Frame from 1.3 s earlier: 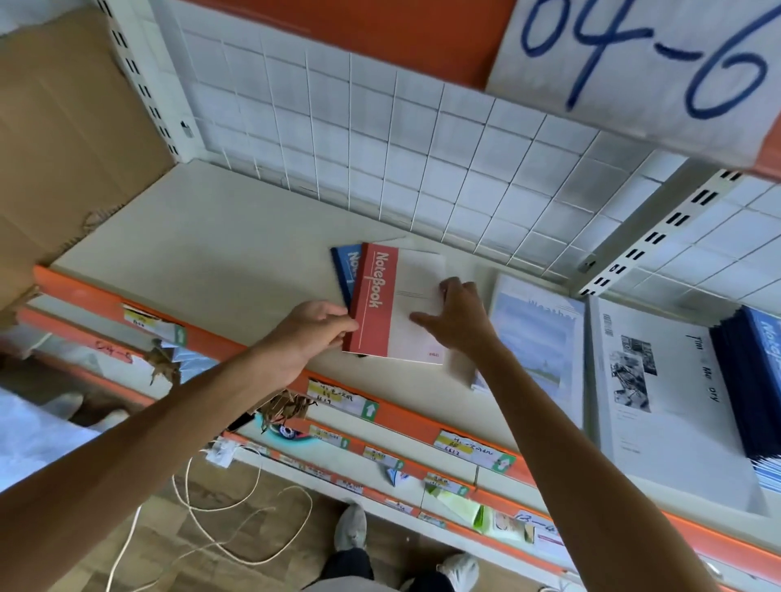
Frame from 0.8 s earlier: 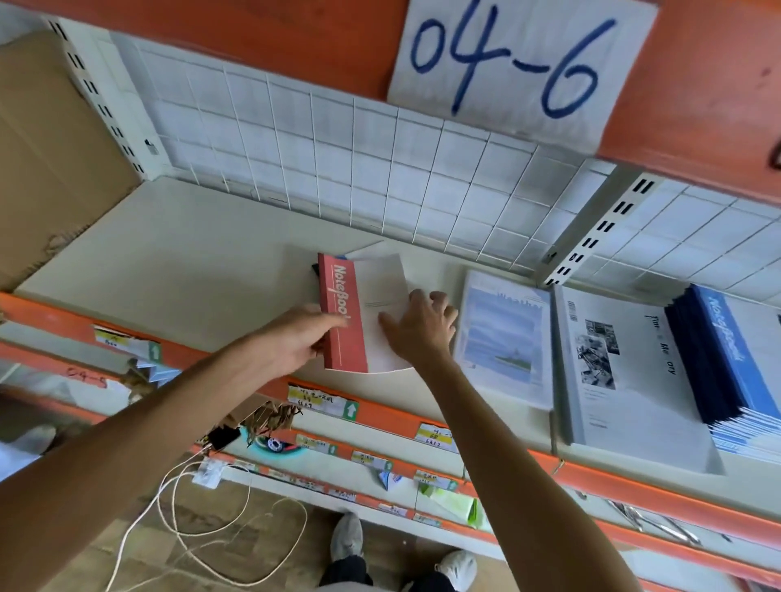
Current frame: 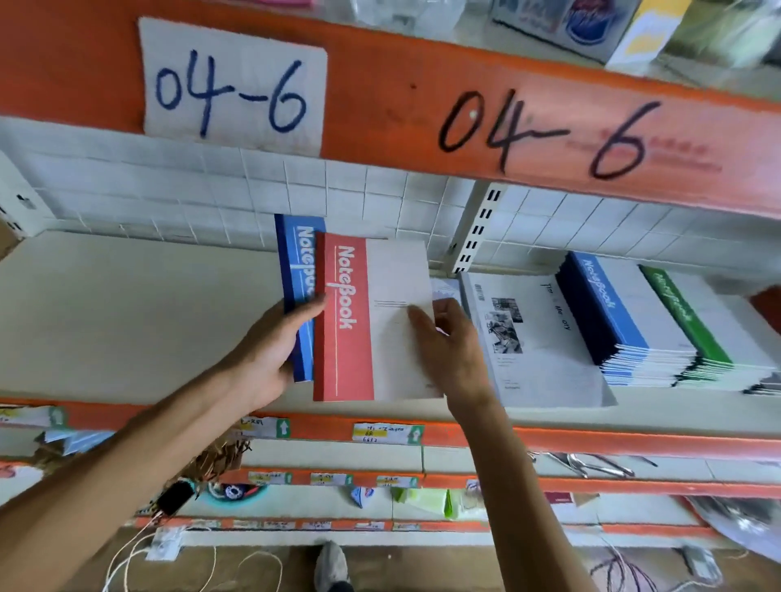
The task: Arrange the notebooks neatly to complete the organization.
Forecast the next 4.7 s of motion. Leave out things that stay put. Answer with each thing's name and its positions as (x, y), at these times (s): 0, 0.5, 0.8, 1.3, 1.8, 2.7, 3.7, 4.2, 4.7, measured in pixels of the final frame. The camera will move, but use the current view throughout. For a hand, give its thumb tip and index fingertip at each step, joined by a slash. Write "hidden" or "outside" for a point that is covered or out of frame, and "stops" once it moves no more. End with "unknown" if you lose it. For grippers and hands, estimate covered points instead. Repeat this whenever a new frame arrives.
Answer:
red and white notebook: (376, 317) (666, 376) outside outside outside outside stops
blue and white notebook: (305, 293) (590, 320) (750, 371) outside outside (700, 317) (646, 304) stops
left hand: (331, 294)/(334, 291) (630, 342)/(623, 332) (759, 377)/(754, 369) outside outside (712, 337)/(684, 308) (629, 357)/(604, 305) (634, 366)/(607, 304) (634, 365)/(613, 308)
right hand: (415, 306)/(419, 321) (723, 433)/(709, 442) outside outside outside (738, 335)/(741, 324) (684, 359)/(684, 330) stops

